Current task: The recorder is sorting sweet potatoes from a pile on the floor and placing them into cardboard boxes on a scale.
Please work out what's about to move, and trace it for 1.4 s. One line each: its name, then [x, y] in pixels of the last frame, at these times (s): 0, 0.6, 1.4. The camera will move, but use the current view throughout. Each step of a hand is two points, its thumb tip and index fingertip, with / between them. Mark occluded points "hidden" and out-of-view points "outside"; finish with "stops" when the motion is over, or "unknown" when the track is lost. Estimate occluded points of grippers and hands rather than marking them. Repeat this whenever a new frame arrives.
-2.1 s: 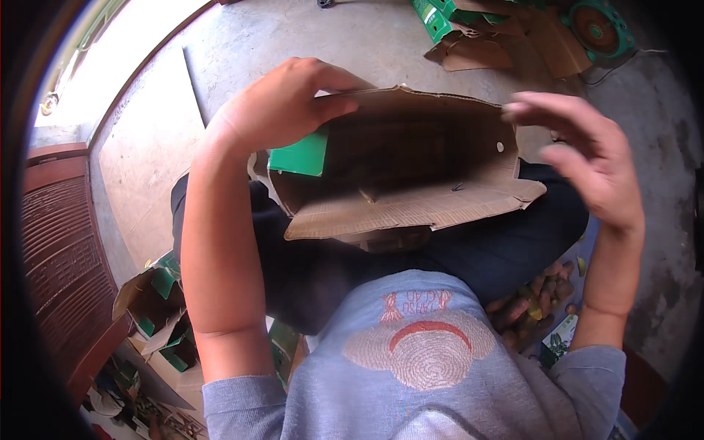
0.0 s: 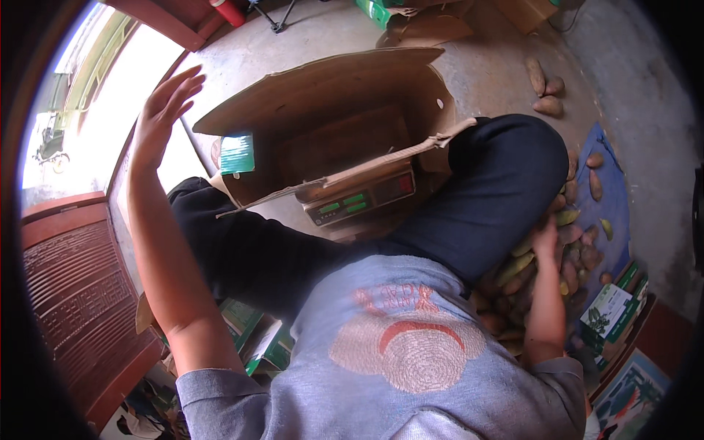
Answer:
open brown cardboard box with green flap: [336, 132] [323, 136] [323, 146]
long greenish sweet potato: [561, 219] outside hidden
left hand: [187, 83]/[199, 69] [250, 105]/[255, 90] [249, 105]/[254, 94]
right hand: [531, 222]/[551, 212] outside [327, 148]/[307, 132]

